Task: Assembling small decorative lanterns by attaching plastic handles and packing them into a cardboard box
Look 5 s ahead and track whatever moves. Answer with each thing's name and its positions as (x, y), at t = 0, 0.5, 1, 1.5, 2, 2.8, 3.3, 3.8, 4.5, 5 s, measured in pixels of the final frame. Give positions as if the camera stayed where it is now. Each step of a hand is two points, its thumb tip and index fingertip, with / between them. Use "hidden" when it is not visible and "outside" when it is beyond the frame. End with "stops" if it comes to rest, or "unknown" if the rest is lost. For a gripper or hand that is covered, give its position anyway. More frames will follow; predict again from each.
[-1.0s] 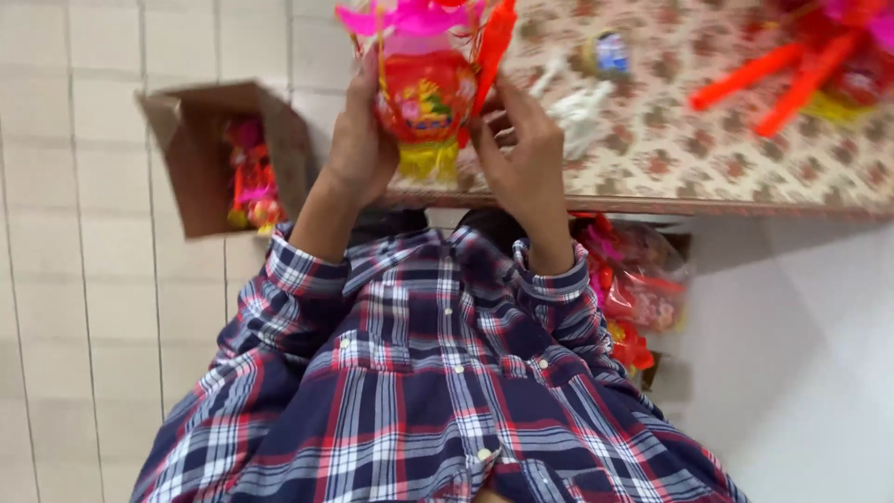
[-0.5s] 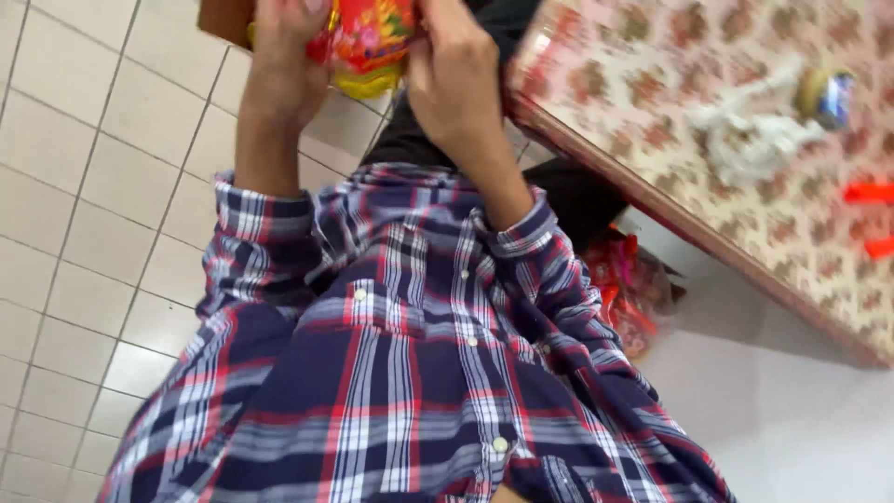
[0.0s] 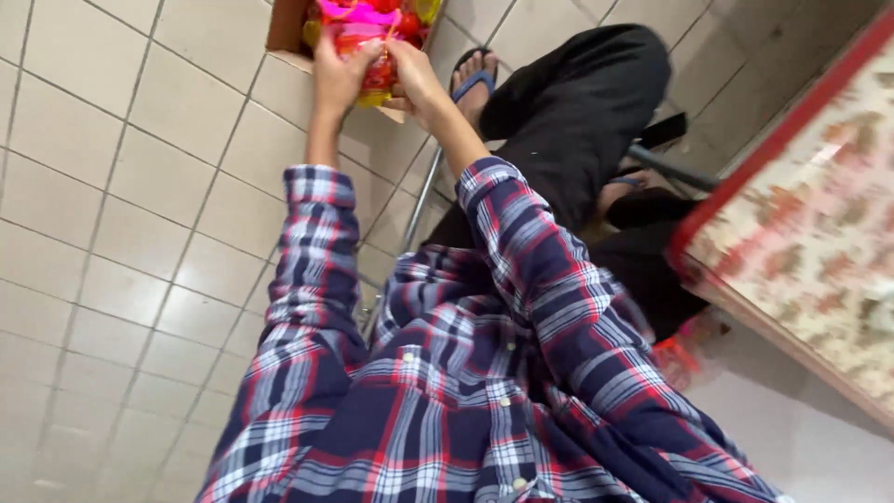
red lantern with pink top and handle: (366, 53) outside (234, 180) stops
orange-red plastic handle: hidden hidden hidden hidden hidden hidden hidden (893, 124) (886, 131) (860, 73)
left hand: (377, 45)/(350, 21) outside (416, 8)/(387, 30) (772, 111)/(787, 96) (767, 118)/(846, 104) (821, 195)/(875, 182) (796, 141)/(866, 122) (847, 121)/outside (863, 104)/outside outside
right hand: (389, 36)/(372, 50) (408, 18)/outside (419, 17)/(428, 14) (778, 150)/(833, 86) (854, 169)/outside outside outside outside outside outside

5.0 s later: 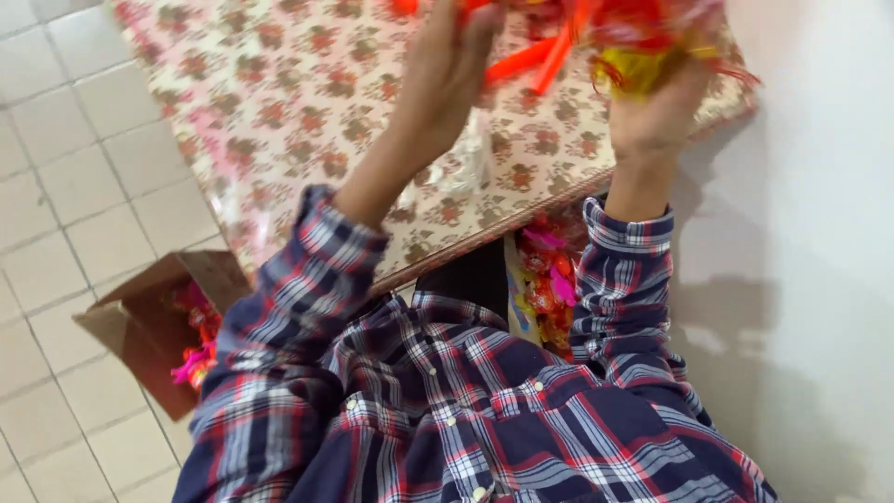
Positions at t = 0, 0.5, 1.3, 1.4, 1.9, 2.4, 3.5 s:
red lantern with pink top and yellow tassel: (645, 22) (367, 66) stops
orange-red plastic handle: (413, 6) (280, 158) (325, 203) (329, 196) (338, 201) (342, 193) (345, 195)
left hand: (484, 15)/(507, 15) (285, 166)/(278, 172) (325, 209)/(319, 195) (330, 206)/(320, 191) (342, 214)/(330, 188) (339, 204)/(331, 187) (349, 202)/(337, 186)
right hand: (711, 18)/outside (386, 57)/(400, 15) (332, 194)/(332, 188) (331, 190)/(335, 191) (353, 198)/(350, 184) (351, 194)/(352, 184) (356, 190)/(354, 185)

